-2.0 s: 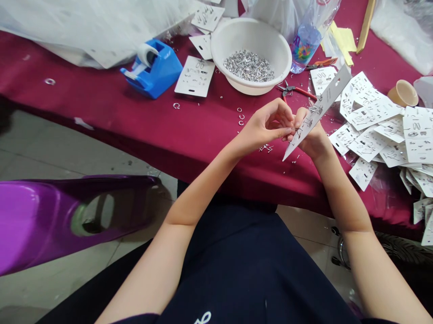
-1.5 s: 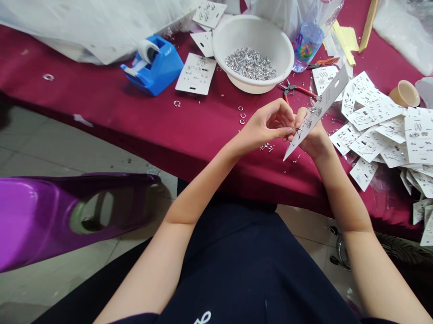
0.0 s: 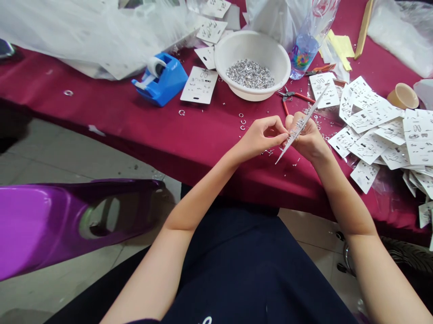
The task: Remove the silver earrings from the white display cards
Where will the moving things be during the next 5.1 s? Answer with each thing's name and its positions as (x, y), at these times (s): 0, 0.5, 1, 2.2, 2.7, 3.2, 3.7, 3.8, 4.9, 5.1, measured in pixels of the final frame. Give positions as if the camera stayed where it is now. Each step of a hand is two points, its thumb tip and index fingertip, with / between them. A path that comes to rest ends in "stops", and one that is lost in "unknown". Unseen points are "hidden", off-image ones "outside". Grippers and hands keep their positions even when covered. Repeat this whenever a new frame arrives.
white earring display card: (302, 123) hidden (313, 123) (311, 96) (332, 86) (330, 96) (332, 96) (332, 96) (331, 101) (330, 101)
left hand: (297, 139)/(282, 137) (296, 135)/(285, 135) (296, 139)/(284, 139) (278, 120)/(275, 121) (248, 110)/(255, 111) (259, 146)/(261, 144) (267, 121)/(273, 123) (266, 122)/(271, 123) (256, 142)/(258, 144) (257, 144)/(260, 146)
right hand: (288, 139)/(292, 129) (290, 139)/(291, 126) (287, 140)/(292, 130) (293, 119)/(297, 120) (318, 103)/(319, 102) (327, 110)/(331, 104) (325, 112)/(332, 105) (324, 112)/(332, 104) (319, 113)/(326, 106) (319, 113)/(326, 105)

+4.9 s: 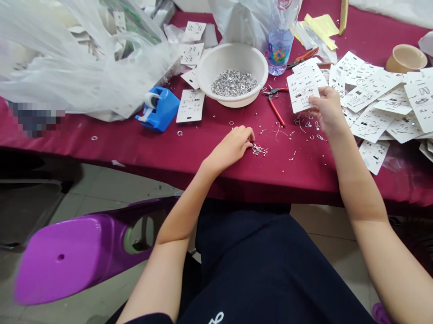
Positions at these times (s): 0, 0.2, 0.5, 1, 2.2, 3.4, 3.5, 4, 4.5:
white earring display card: (305, 88) (304, 88) (305, 88) (328, 86) (306, 74) stops
red-handled pliers: (273, 95) (273, 95) (273, 95) (273, 95) (277, 93) (311, 60) (319, 68) (314, 65) (253, 128)
small silver earring: hidden hidden hidden hidden hidden hidden hidden (266, 115) (239, 113)
left hand: (250, 144)/(252, 146) (251, 146)/(254, 147) (252, 147)/(252, 148) (213, 126)/(217, 121) (227, 126)/(230, 125) (281, 118)/(281, 119) (284, 123)/(286, 124) (266, 117)/(267, 115) (237, 111)/(238, 112)
right hand: (307, 101)/(313, 92) (307, 101)/(313, 91) (307, 102)/(313, 92) (340, 93)/(344, 81) (293, 113)/(287, 104) (295, 103)/(298, 98) (288, 115)/(283, 92) (287, 101)/(285, 102) (262, 133)/(271, 146)

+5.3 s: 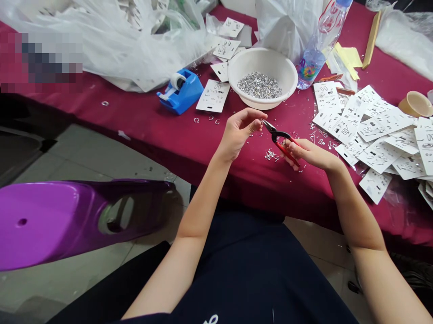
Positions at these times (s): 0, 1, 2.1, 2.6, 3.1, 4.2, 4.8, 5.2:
small silver earring: (262, 121) (262, 123) (264, 135) (262, 127) (261, 122) stops
left hand: (263, 122)/(265, 118) (263, 124)/(267, 119) (268, 129)/(264, 135) (265, 124)/(264, 126) (266, 125)/(265, 122) stops

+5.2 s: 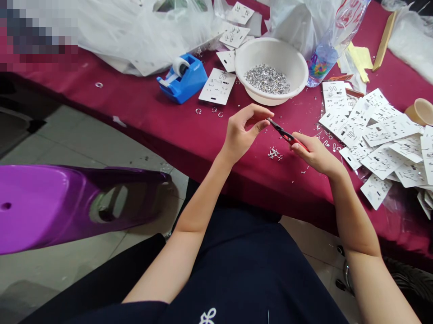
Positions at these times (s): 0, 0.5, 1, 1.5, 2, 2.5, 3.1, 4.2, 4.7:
red-handled pliers: (284, 133) (283, 135) (279, 141) (280, 133) (278, 134) (272, 138) (273, 134) (275, 138) (285, 132)
small silver earring: (269, 119) (267, 120) (265, 125) (267, 114) (265, 114) (260, 118) (262, 116) (263, 115) (257, 113)
left hand: (272, 122)/(273, 116) (268, 114)/(261, 134) (272, 118)/(252, 135) (267, 120)/(266, 118) (262, 120)/(262, 115) (257, 119)/(254, 125) (259, 114)/(258, 119) (262, 117)/(261, 131) (255, 110)/(248, 133)
right hand: (288, 142)/(297, 150) (289, 143)/(296, 153) (289, 143)/(291, 160) (292, 134)/(288, 156) (296, 128)/(282, 166) (289, 131)/(278, 171) (289, 129)/(278, 164) (286, 140)/(289, 175) (297, 140)/(286, 151)

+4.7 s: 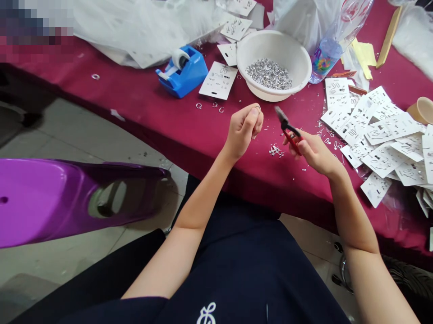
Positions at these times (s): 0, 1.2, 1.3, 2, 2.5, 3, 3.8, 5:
red-handled pliers: (288, 129) (285, 128) (284, 129) (280, 130) (279, 129) (278, 129) (281, 129) (278, 132)
small silver earring: (259, 108) (271, 107) (270, 109) (267, 110) (266, 109) (266, 109) (268, 110) (263, 111)
left hand: (257, 105)/(250, 129) (274, 121)/(267, 108) (271, 119)/(267, 110) (264, 114)/(265, 113) (264, 111)/(265, 111) (263, 111)/(263, 113) (265, 113)/(266, 112) (261, 115)/(256, 129)
right hand: (300, 136)/(288, 148) (293, 136)/(294, 151) (293, 136)/(293, 152) (291, 136)/(282, 154) (292, 132)/(281, 156) (289, 128)/(279, 158) (291, 126)/(286, 160) (293, 127)/(284, 167)

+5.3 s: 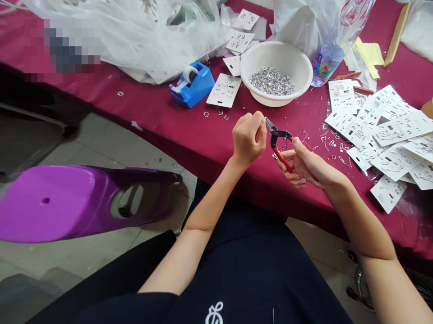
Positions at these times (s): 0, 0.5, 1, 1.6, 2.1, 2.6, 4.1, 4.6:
red-handled pliers: (277, 137) (286, 130) (306, 117) (312, 116) stops
small silver earring: (265, 118) (259, 110) (267, 117) (277, 123) (279, 127) (287, 135) (288, 145) (284, 140)
left hand: (263, 120)/(259, 134) (256, 109)/(258, 126) (271, 116)/(273, 132) (278, 123)/(276, 126) (278, 128)/(279, 127) (282, 137)/(286, 138) (277, 154)/(282, 158) (284, 147)/(279, 149)
right hand: (290, 132)/(285, 169) (302, 127)/(282, 160) (302, 128)/(316, 115) (278, 126)/(280, 127) (278, 132)/(281, 131) (281, 140)/(285, 140) (284, 159)/(289, 158) (278, 150)/(284, 146)

